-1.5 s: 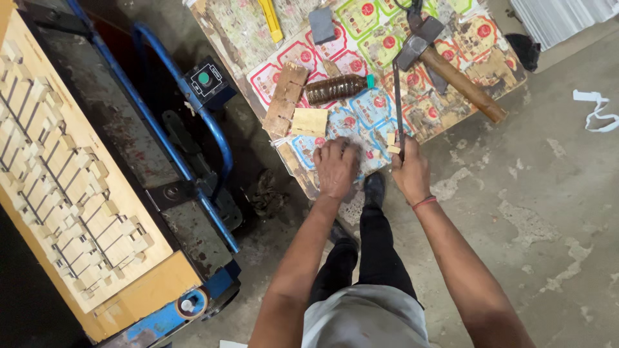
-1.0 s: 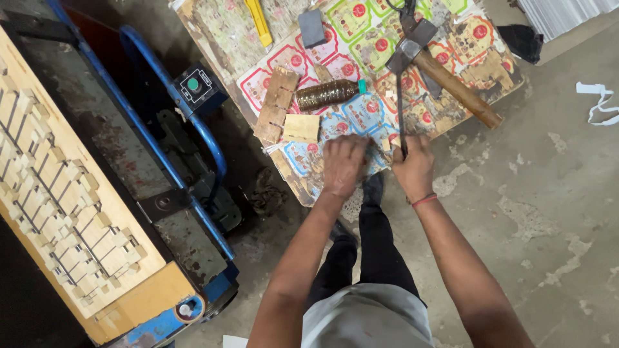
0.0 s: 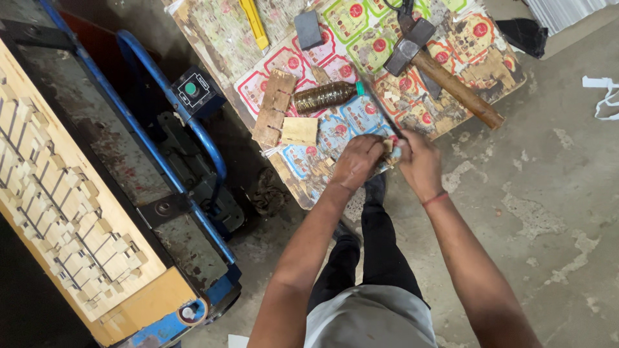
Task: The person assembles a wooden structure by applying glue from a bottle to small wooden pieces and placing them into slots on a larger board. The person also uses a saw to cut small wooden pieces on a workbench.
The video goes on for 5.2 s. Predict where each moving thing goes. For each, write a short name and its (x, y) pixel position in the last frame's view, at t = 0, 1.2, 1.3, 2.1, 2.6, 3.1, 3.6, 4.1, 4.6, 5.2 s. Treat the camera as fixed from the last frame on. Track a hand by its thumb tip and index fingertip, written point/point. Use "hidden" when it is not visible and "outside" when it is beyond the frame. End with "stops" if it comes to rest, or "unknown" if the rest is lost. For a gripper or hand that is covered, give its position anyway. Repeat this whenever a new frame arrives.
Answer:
dark hacksaw blade: (384, 115) (385, 136) (385, 133) (386, 138) (386, 134) (416, 119) (483, 271) (442, 317) (481, 331) (450, 338)
left hand: (377, 156)/(382, 147) (378, 160)/(382, 151) (379, 159)/(383, 151) (383, 156)/(386, 146) (387, 159)/(387, 149) (398, 154)/(394, 125) (380, 149)/(380, 130) (369, 192)/(373, 181) (324, 293)/(323, 286) (313, 308)/(312, 302)
right hand: (403, 144)/(403, 132) (393, 186)/(397, 160) (395, 185)/(396, 158) (397, 189)/(396, 163) (396, 171)/(391, 145) (419, 165)/(426, 136) (472, 290)/(480, 277) outside/(435, 338) outside/(478, 341) outside/(449, 343)

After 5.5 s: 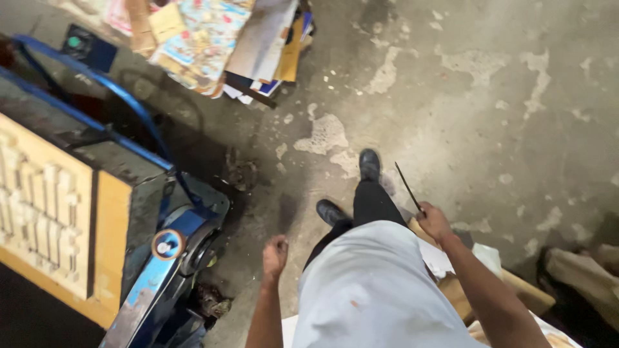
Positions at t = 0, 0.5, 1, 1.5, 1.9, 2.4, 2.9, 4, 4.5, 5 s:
dark hacksaw blade: (411, 192) (411, 155) (399, 31) outside outside outside outside outside stops
brown glue bottle with green cap: (181, 1) (181, 1) (181, 1) (181, 1) (181, 1) (181, 1) (181, 1) (174, 0) outside (31, 37)
small pale wooden piece: hidden hidden hidden hidden outside hidden hidden (200, 65) (158, 66) (114, 112)
left hand: (288, 239)/(285, 235) (299, 227)/(296, 224) (312, 102)/(312, 99) outside (343, 7)/(343, 12) (335, 20)/(334, 25) outside (198, 63)/(189, 69) (149, 62)/(145, 66) (96, 115)/(96, 118)
right hand: (416, 211)/(415, 202) (415, 178)/(414, 171) (407, 57)/(405, 51) outside outside outside outside outside outside outside

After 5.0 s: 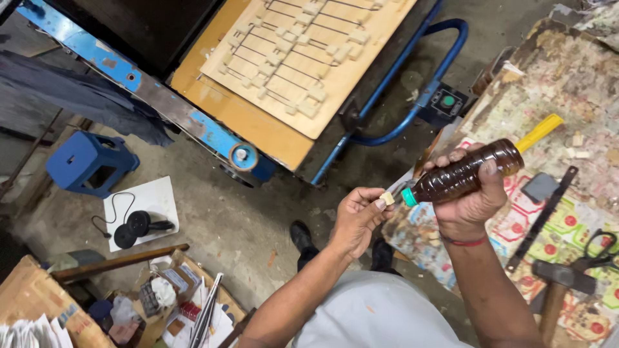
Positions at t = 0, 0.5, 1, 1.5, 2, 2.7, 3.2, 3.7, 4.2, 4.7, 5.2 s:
brown glue bottle with green cap: (464, 173) (400, 162) (395, 139) (445, 142) (448, 183) (449, 188) (448, 188) (451, 190) (464, 212) (508, 294) outside
small pale wooden piece: (387, 198) (341, 183) (347, 151) (322, 74) hidden hidden (328, 89) (328, 94) (328, 96) hidden hidden
left hand: (382, 201)/(381, 194) (331, 182)/(335, 175) (344, 151)/(347, 144) (314, 82)/(319, 68) (324, 86)/(333, 82) (325, 88)/(330, 85) (328, 90)/(328, 86) (324, 94)/(325, 93) (325, 96)/(322, 89) (331, 90)/(333, 91) (409, 188)/(414, 184)
right hand: (491, 165)/(472, 152) (414, 144)/(401, 140) (394, 116)/(404, 102) (450, 125)/(454, 118) (467, 173)/(453, 170) (468, 183)/(454, 178) (462, 186)/(455, 178) (461, 187)/(457, 179) (486, 204)/(478, 200) (549, 304)/(531, 285) outside

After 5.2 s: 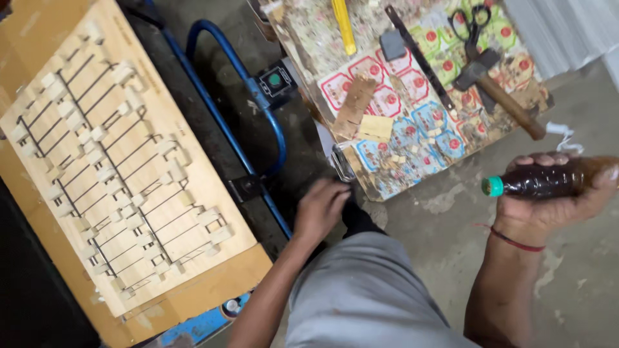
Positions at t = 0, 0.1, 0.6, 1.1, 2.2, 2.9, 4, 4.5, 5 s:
brown glue bottle with green cap: (556, 180) (558, 172) (576, 165) (504, 136) (367, 137) (372, 134) (379, 141) (381, 148) (380, 150)
small pale wooden piece: hidden hidden hidden (391, 162) (162, 195) hidden (173, 175) (175, 177) (177, 180)
left hand: (345, 195)/(343, 188) (375, 178)/(376, 168) (413, 152)/(413, 141) (385, 168)/(386, 158) (163, 203)/(155, 196) (175, 192)/(171, 176) (176, 187)/(172, 185) (176, 186)/(176, 186) (176, 183)/(167, 177)
right hand: (611, 180)/(571, 174) (609, 170)/(569, 165) (615, 163)/(583, 159) (535, 125)/(506, 121) (388, 133)/(375, 125) (377, 123)/(373, 118) (389, 133)/(384, 129) (399, 134)/(388, 135) (400, 135)/(389, 135)

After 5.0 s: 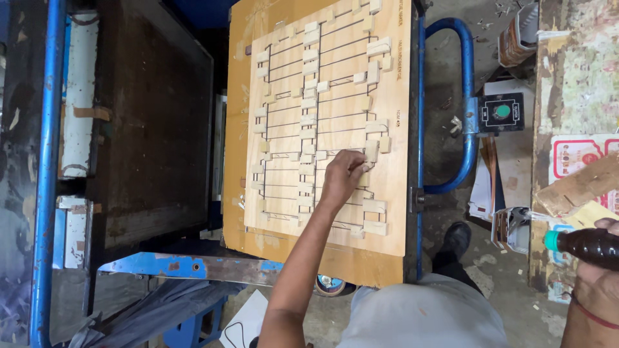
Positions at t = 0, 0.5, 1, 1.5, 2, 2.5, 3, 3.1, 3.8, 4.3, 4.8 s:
brown glue bottle with green cap: (592, 246) (592, 244) (590, 247) outside outside outside (589, 234) (557, 238) (493, 111) (528, 60) (523, 81)
small pale wooden piece: hidden hidden hidden hidden hidden (599, 246) (476, 225) (463, 225) (426, 157) (359, 122) (358, 120)
left hand: (364, 168)/(360, 159) (361, 174)/(367, 168) (366, 169)/(360, 166) (366, 149)/(365, 145) (590, 254)/(612, 249) (596, 252)/(604, 232) (472, 232)/(475, 218) (459, 229)/(462, 216) (421, 161)/(421, 149) (360, 128)/(352, 121) (359, 120)/(353, 120)
right hand: outside/(617, 238) outside/(618, 231) outside/(606, 228) outside outside outside outside/(603, 217) (579, 237)/(569, 215) (491, 112)/(499, 84) (529, 55)/(530, 45) (537, 75)/(532, 69)

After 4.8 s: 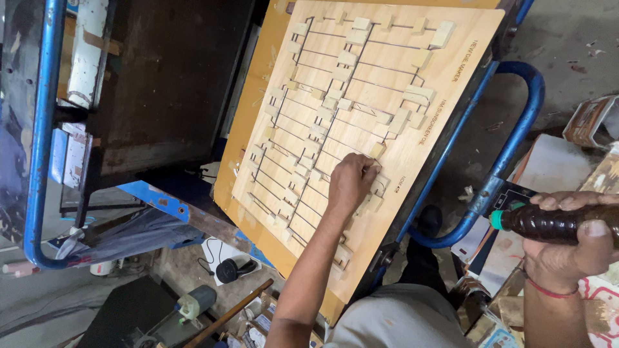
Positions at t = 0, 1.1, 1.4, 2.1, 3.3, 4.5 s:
brown glue bottle with green cap: (566, 223) (601, 278) outside outside outside outside
small pale wooden piece: hidden hidden hidden hidden (465, 305) (427, 124)
left hand: (375, 168)/(369, 164) (370, 167)/(368, 160) (438, 249)/(439, 240) outside (453, 306)/(456, 296) (423, 130)/(423, 124)
right hand: (585, 228)/(584, 215) outside outside outside outside outside

